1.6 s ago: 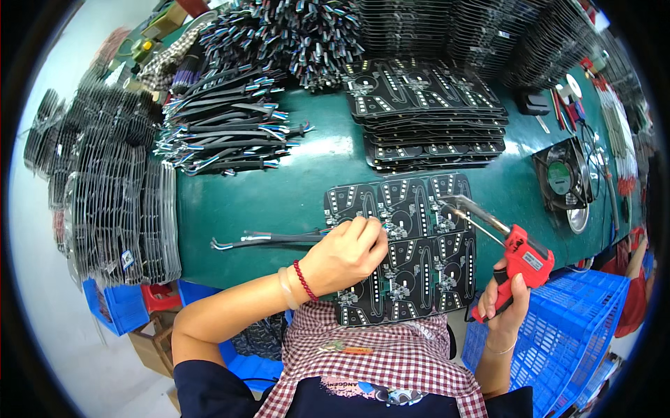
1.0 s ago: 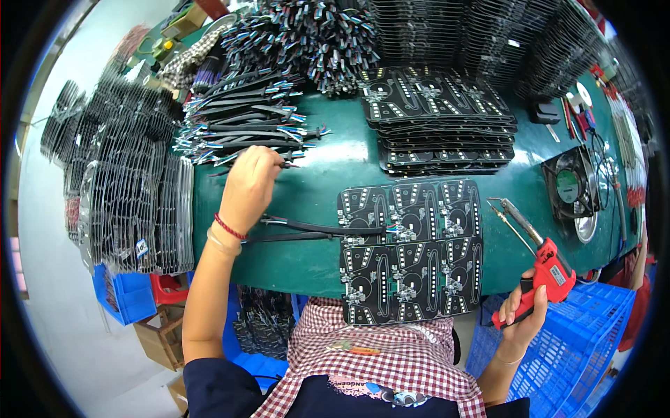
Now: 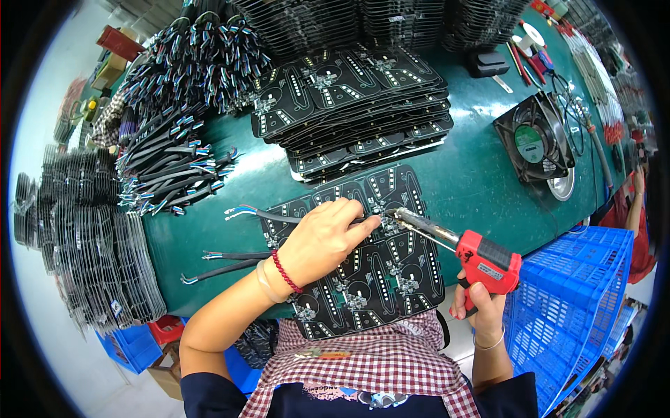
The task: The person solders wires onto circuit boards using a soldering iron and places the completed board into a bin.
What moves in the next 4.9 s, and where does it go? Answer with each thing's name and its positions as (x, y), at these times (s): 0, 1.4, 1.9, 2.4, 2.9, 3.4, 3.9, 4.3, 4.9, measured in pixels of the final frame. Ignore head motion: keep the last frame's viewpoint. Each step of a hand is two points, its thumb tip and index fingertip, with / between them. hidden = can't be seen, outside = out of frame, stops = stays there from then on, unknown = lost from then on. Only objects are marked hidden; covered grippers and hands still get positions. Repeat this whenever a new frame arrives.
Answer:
red soldering gun: (478, 256) (473, 268) (473, 271) (477, 269) (474, 271) (479, 272) (486, 246) (488, 236) (492, 240)
black sleeved cable with colored wires: (301, 219) (300, 225) (301, 226) (302, 228) (303, 237) stops
left hand: (354, 233)/(378, 220) (355, 235)/(377, 223) (357, 236)/(377, 223) (357, 237)/(377, 225) (359, 239)/(377, 227) (358, 241)/(377, 227) (359, 241)/(377, 228) (360, 243)/(379, 227) (362, 245)/(378, 227)
right hand: (475, 284)/(462, 274) (466, 296)/(457, 288) (464, 298)/(457, 280) (470, 297)/(462, 279) (465, 298)/(457, 288) (471, 299)/(463, 283) (488, 273)/(475, 275) (490, 262)/(477, 262) (495, 269)/(476, 260)

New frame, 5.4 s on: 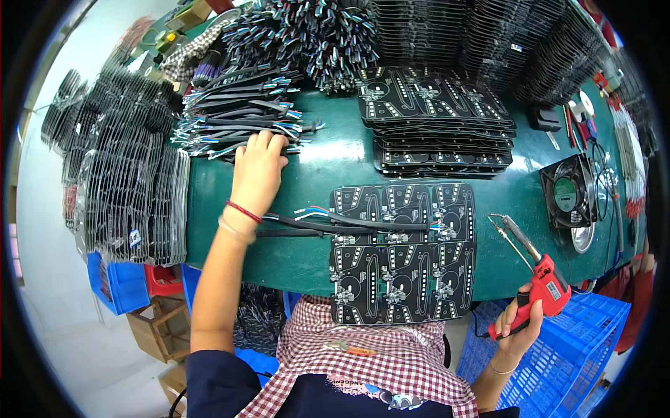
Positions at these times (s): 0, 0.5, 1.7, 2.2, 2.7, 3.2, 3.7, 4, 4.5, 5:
red soldering gun: (545, 281) (497, 313) (435, 329) (432, 331) (438, 329) (433, 328) (450, 336) (436, 334) stops
black sleeved cable with colored wires: (256, 149) (277, 283) stops
left hand: (288, 161)/(290, 148) (314, 289)/(335, 283) (316, 296)/(334, 285) stops
right hand: (543, 299)/(524, 287) (494, 341)/(475, 323) (420, 356)/(416, 344) (417, 357)/(414, 343) (427, 357)/(421, 338) (421, 356)/(414, 345) (431, 363)/(423, 340) (422, 362)/(418, 340) (418, 361)/(412, 350) (417, 362)/(411, 358)

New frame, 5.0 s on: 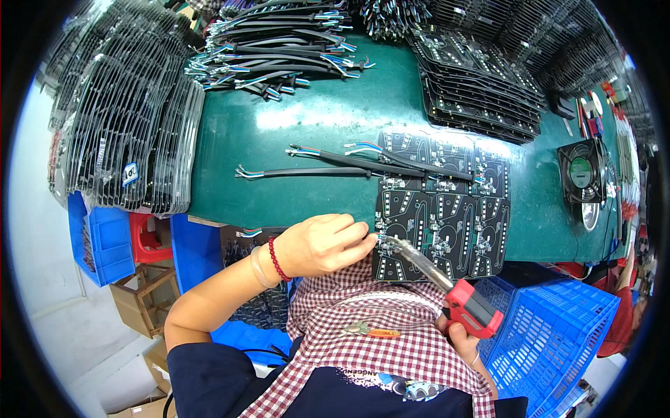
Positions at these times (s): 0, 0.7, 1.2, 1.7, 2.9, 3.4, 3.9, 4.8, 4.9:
red soldering gun: (466, 301) (460, 299) (620, 304) hidden (466, 291) (466, 289) (467, 290) (504, 284) (509, 283)
right hand: (450, 327)/(440, 324) (439, 325)/(436, 323) (628, 299)/(627, 267) unknown

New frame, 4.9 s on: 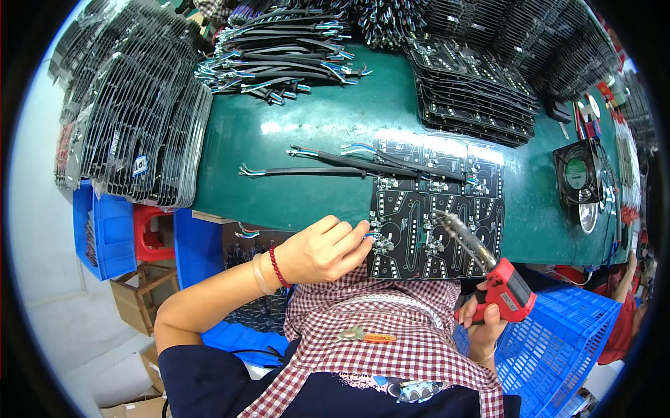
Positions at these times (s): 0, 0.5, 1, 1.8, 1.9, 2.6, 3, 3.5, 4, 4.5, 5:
red soldering gun: (505, 283) (541, 275) (527, 268) (502, 296) (501, 297) (482, 301) (477, 305) (485, 303) (481, 304) (490, 307) (482, 304)
black sleeved cable with colored wires: hidden (263, 90) (282, 115) (338, 230) stops
left hand: (348, 252)/(365, 239) (274, 106)/(283, 89) (313, 120)/(326, 116) (395, 242)/(422, 234) (395, 242)/(422, 234) (389, 247)/(419, 235) (390, 248)/(419, 234) (388, 248)/(418, 234) (391, 249)/(417, 236) (388, 248)/(417, 236) (398, 250)/(413, 236)
right hand: (492, 308)/(480, 283) (533, 288)/(520, 270) (522, 283)/(504, 267) (494, 321)/(484, 301) (492, 321)/(482, 302) (469, 327)/(466, 307) (457, 327)/(457, 320) (475, 328)/(466, 310) (468, 328)/(457, 325) (475, 330)/(464, 324) (470, 326)/(458, 325)

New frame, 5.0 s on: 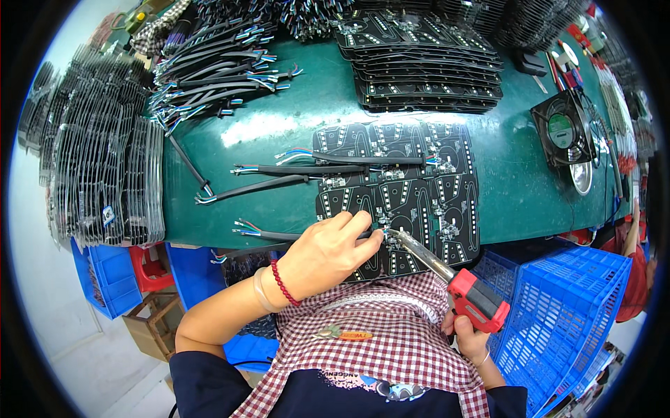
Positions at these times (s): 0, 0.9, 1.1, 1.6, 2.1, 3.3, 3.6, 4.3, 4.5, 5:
red soldering gun: (469, 292) (471, 291) (471, 291) (479, 285) (481, 278) (530, 252) (533, 247) (518, 250) stops
black sleeved cable with colored wires: (187, 161) (187, 161) (187, 161) (187, 161) (187, 161) (196, 166) (211, 168) (288, 106) (288, 106) (298, 88)
left hand: (361, 250)/(375, 233) (360, 250)/(380, 236) (360, 250)/(380, 236) (364, 251)/(376, 237) (366, 251)/(380, 237) (190, 151)/(180, 138) (200, 169)/(203, 160) (308, 179)/(306, 168) (221, 106)/(216, 101) (277, 135)/(263, 97)
right hand: (457, 318)/(447, 316) (463, 318)/(451, 307) (463, 317)/(450, 319) (472, 313)/(463, 295) (476, 304)/(462, 302) (527, 274)/(511, 257) (527, 265)/(514, 246) (510, 268)/(492, 254) (509, 268)/(492, 255) (510, 265)/(495, 247)

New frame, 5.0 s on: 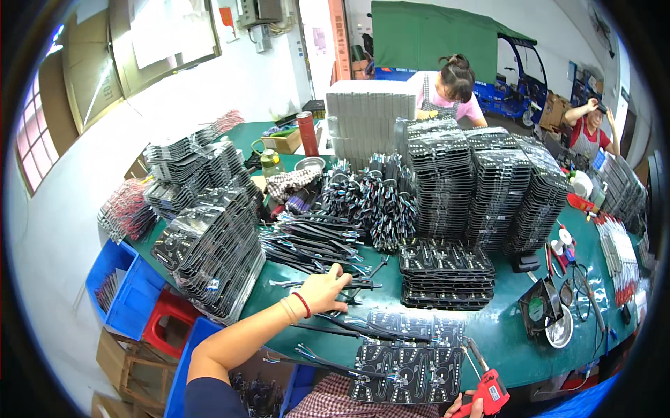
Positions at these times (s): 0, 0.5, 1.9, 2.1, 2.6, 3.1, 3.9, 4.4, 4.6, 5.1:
red soldering gun: (490, 388) (494, 364) hidden hidden (501, 383) (502, 388) (498, 389) (493, 393) (488, 395) (478, 415)
small bunch of black cables: (330, 285) (322, 283) (319, 272) (326, 273) (319, 276) stops
black sleeved cable with colored wires: hidden hidden hidden hidden hidden (287, 269) (318, 297) (377, 370) stops
left hand: (344, 303)/(344, 276) (340, 300)/(342, 269) (320, 273)/(317, 270) (329, 282)/(324, 273) (308, 266)/(308, 266) (299, 265)/(299, 259) (348, 307)/(350, 302) (403, 383)/(422, 376) stops
right hand: (481, 399)/(472, 391) (488, 395)/(474, 391) (494, 389)/(476, 391) (496, 391)/(479, 390) (494, 395)/(478, 394) (496, 398)/(479, 393) (492, 399)/(480, 393) (485, 405)/(472, 398) (481, 407)/(469, 400) outside

